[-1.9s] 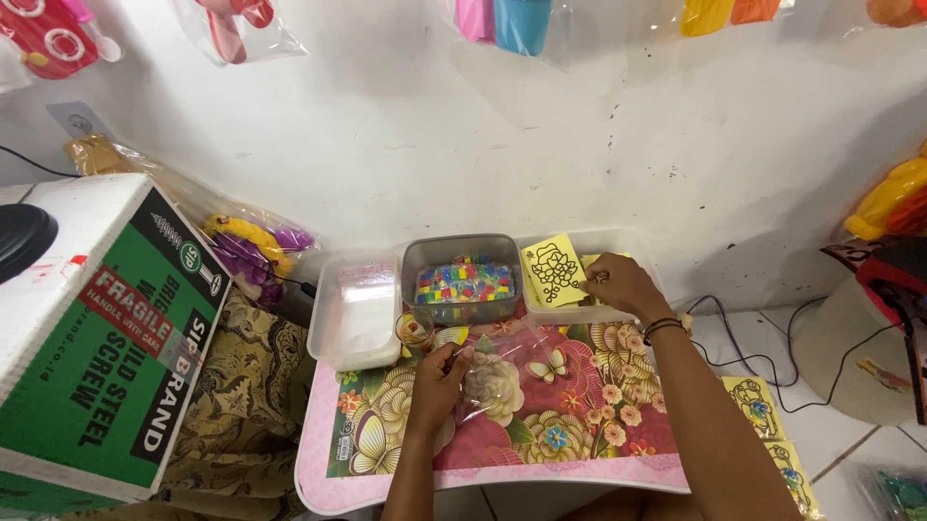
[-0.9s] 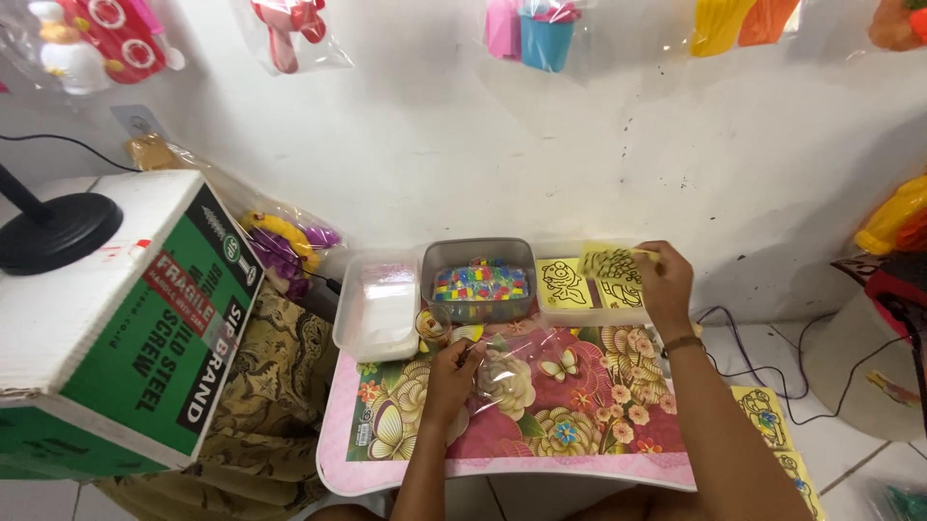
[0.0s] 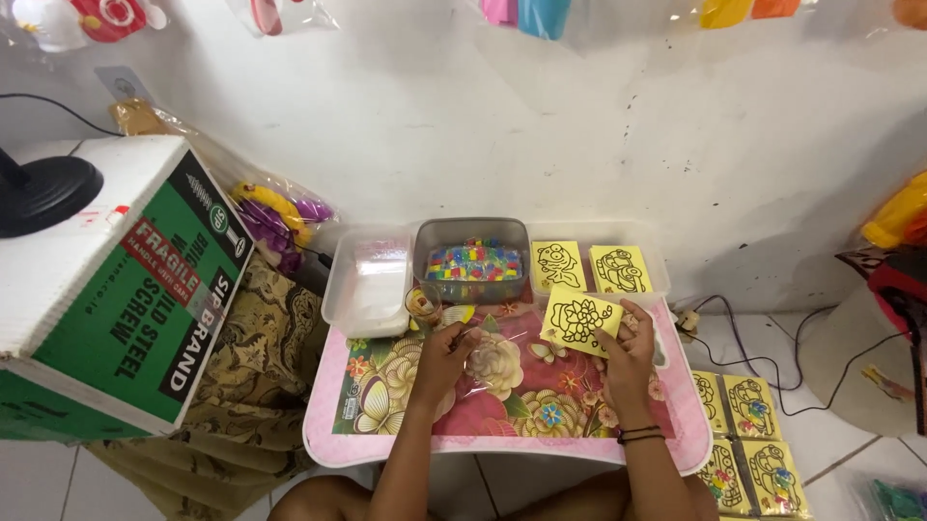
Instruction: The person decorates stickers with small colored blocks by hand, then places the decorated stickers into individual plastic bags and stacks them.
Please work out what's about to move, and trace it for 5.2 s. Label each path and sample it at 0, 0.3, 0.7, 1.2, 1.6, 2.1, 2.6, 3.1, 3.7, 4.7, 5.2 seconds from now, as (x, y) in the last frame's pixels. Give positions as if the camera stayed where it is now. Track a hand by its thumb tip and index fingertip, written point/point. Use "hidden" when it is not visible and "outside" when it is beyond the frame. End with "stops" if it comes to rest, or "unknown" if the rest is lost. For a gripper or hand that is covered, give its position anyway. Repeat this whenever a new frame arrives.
yellow flower sticker card: (581, 320) (571, 331) (563, 338) (565, 339) (557, 347) (558, 349) (555, 352) (548, 350) (531, 345) (517, 352) (508, 354)
clear plastic bag: (497, 357) (497, 361) (499, 361) (498, 362) (502, 362) (502, 363) (503, 364) (510, 358) (524, 347) (521, 350) (519, 354)
left hand: (484, 331)/(483, 351) (484, 335)/(485, 349) (487, 338)/(486, 352) (488, 338)/(488, 349) (492, 345)/(491, 358) (486, 342)/(491, 357) (482, 342)/(487, 355) (483, 338)/(486, 353) (491, 351)/(489, 356) (490, 344)/(487, 349) (489, 344)/(487, 344)
right hand: (601, 332)/(626, 303) (590, 335)/(606, 300) (585, 335)/(593, 299) (588, 335)/(596, 301) (567, 342)/(580, 301) (567, 344)/(581, 302) (560, 351)/(578, 308) (575, 340)/(580, 314) (576, 340)/(579, 309) (561, 348)/(569, 305) (556, 358)/(563, 308)

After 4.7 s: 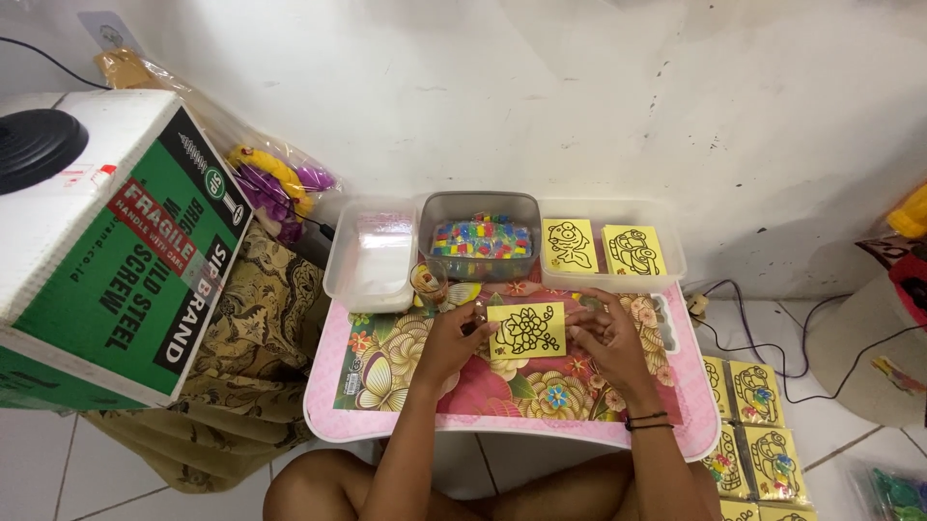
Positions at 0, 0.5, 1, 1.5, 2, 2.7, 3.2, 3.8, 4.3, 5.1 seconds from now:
yellow flower sticker card: (526, 331) (516, 334) (513, 337) (506, 329) (505, 328) (503, 326) (503, 323) (499, 325) stops
small packet of colored blocks: hidden hidden hidden hidden hidden hidden (480, 239) (506, 242) (579, 274) (525, 317)
left hand: (498, 323)/(495, 328) (497, 323)/(495, 322) (499, 328)/(499, 309) (491, 320)/(497, 309) (488, 318)/(493, 313) (488, 317)/(492, 312) (486, 319)/(485, 318) (480, 320)/(483, 316) (475, 313)/(481, 313) (480, 320)/(484, 319)
right hand: (571, 330)/(582, 286) (565, 340)/(575, 288) (567, 339)/(574, 283) (587, 321)/(618, 273) (604, 279)/(622, 255) (498, 248)/(482, 240) (497, 245)/(491, 240) (515, 234)/(516, 235) (597, 277)/(598, 265) (549, 323)/(553, 305)

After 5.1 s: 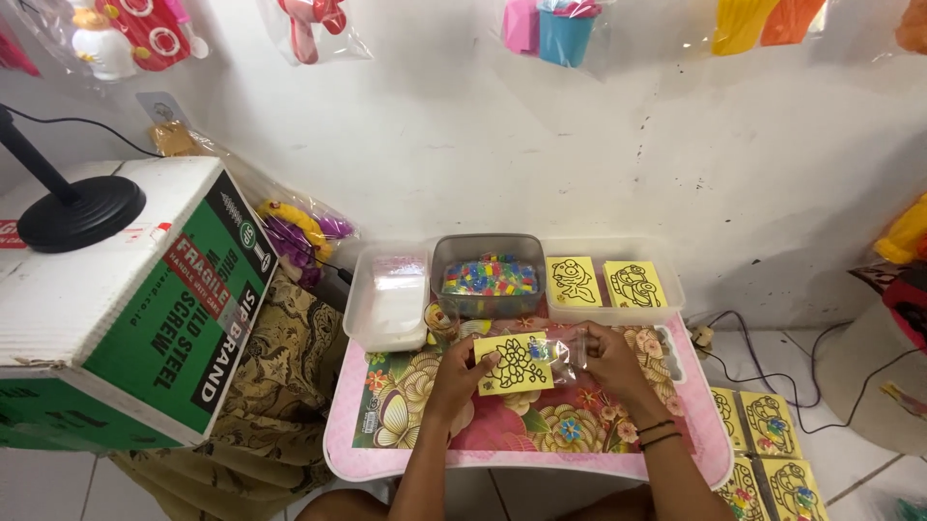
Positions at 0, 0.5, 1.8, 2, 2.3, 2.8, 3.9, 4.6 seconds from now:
clear plastic bag: (530, 360) (533, 360) (532, 379) (534, 380) (534, 383) (533, 378) (513, 364) (512, 367)
small packet of colored blocks: (537, 349) (534, 347) (511, 363) (510, 362) (505, 360) (505, 356) hidden hidden
left hand: (495, 353)/(498, 353) (497, 355)/(499, 353) (507, 365)/(506, 358) (505, 364)/(506, 361) (502, 362)/(505, 358) (495, 359)/(500, 349) (484, 349)/(480, 374) (484, 349)/(479, 373)
right hand: (561, 354)/(564, 336) (545, 350)/(568, 319) (533, 368)/(535, 360) (533, 367)/(542, 364) (529, 363)/(545, 368) (540, 353)/(545, 364) (468, 325)/(452, 316) (464, 328)/(449, 318)

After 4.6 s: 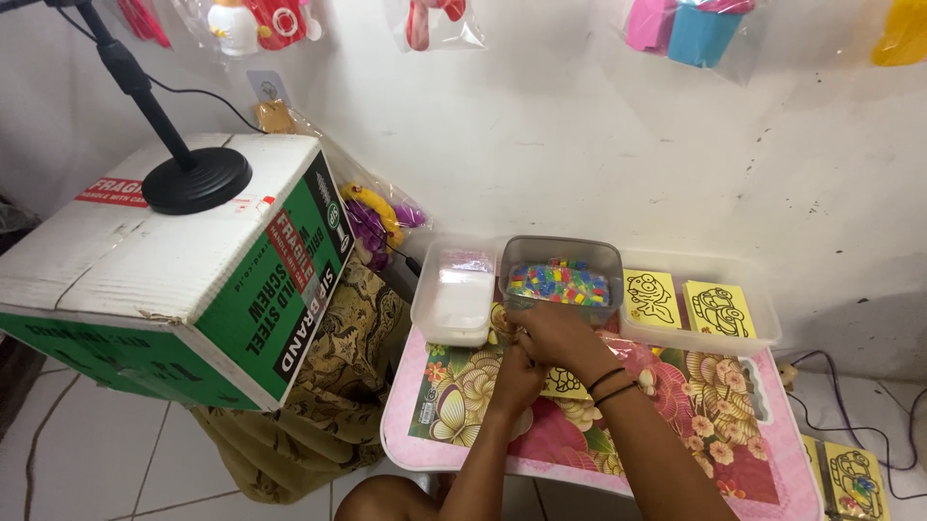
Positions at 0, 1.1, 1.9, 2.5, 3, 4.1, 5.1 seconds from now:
yellow flower sticker card: (562, 379) (567, 366) (568, 367) (573, 369) stops
clear plastic bag: (577, 376) (586, 366) (588, 368) (591, 372) stops
wooden toothpick: hidden (680, 339) (627, 369) (614, 376) hidden hidden hidden
left hand: (548, 354)/(542, 378) (552, 347)/(546, 360) (549, 345)/(551, 348) (551, 348)/(557, 346) (577, 375)/(569, 348) stops
right hand: (525, 332)/(510, 319) (709, 348)/(714, 352) (622, 372)/(624, 367) (607, 389)/(608, 378) (607, 391)/(607, 388) (610, 388)/(607, 375) (612, 389)/(596, 387)

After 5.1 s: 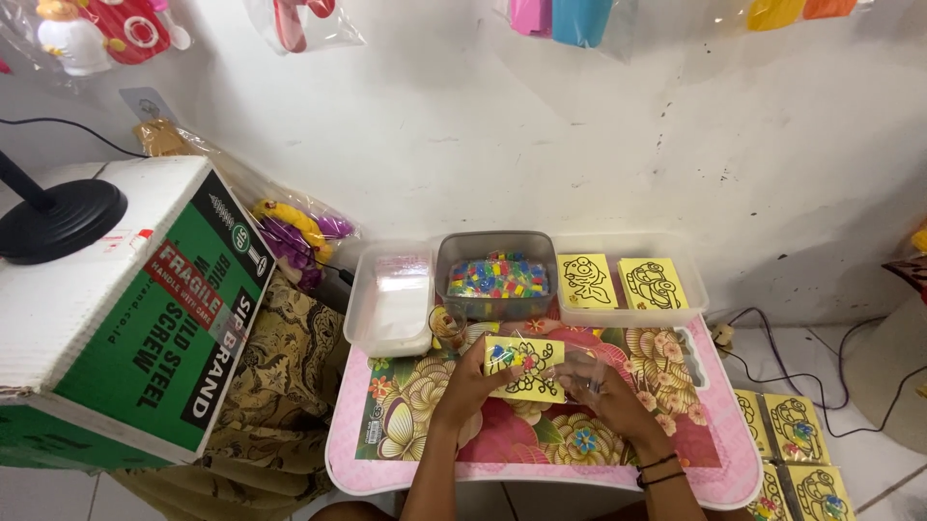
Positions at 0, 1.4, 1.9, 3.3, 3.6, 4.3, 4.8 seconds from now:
yellow flower sticker card: (524, 369) (533, 348) (565, 396) (544, 394) (544, 391) (549, 379) (542, 372)
clear plastic bag: (542, 370) (547, 344) (562, 382) (544, 391) (544, 389) (549, 377) (542, 371)
small packet of colored blocks: (511, 357) (520, 352) (566, 409) (541, 407) (546, 401) (550, 391) (542, 385)
left hand: (517, 372)/(512, 345) (524, 365)/(517, 348) (521, 360)/(516, 338) (512, 358)/(517, 350) (509, 353)/(512, 362) (535, 388)/(533, 352) (532, 375)/(531, 339)
right hand: (560, 382)/(546, 380) (583, 355)/(612, 327) (589, 349)/(612, 319) (570, 368)/(568, 362) (569, 360)/(566, 357) (568, 349)/(578, 334) (539, 363)/(543, 336)

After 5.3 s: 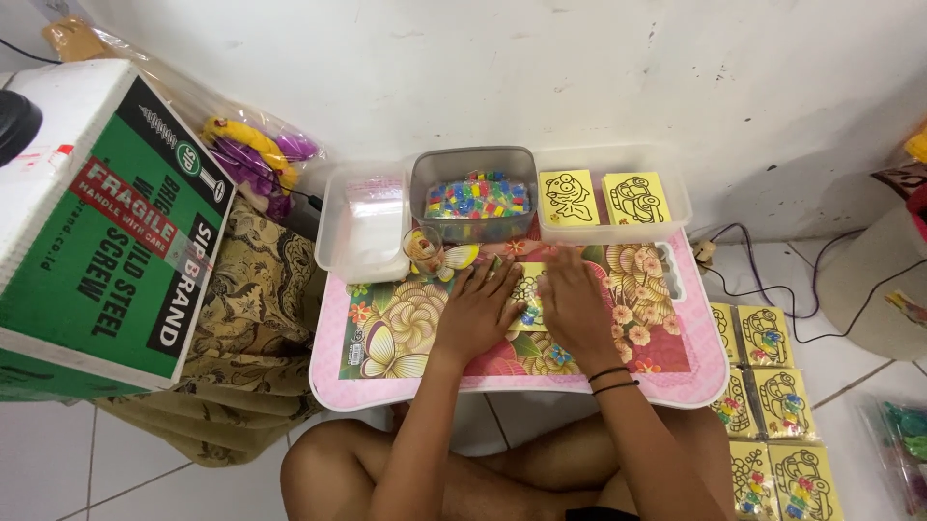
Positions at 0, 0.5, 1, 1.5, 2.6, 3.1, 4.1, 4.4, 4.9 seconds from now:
yellow flower sticker card: (529, 297) (529, 297) (538, 300) (540, 295) (608, 311) (848, 449) (809, 480) (801, 477) (805, 473)
clear plastic bag: (529, 295) (529, 295) (538, 298) (540, 292) (609, 309) (850, 448) (810, 479) (803, 475) (806, 472)
small packet of colored blocks: (530, 311) (530, 311) (534, 313) (538, 307) (595, 320) (823, 458) hidden hidden hidden
left hand: (523, 304)/(519, 269) (525, 305)/(523, 267) (526, 307)/(522, 267) (520, 319)/(489, 253) (496, 304)/(494, 262) (491, 293)/(485, 260) stops
right hand: (541, 280)/(545, 252) (562, 279)/(566, 264) (557, 283)/(563, 265) (568, 274)/(566, 259) (623, 297)/(619, 294) (883, 443)/(867, 441) (779, 473)/(801, 452) (772, 482)/(782, 454) (774, 474)/(787, 448)

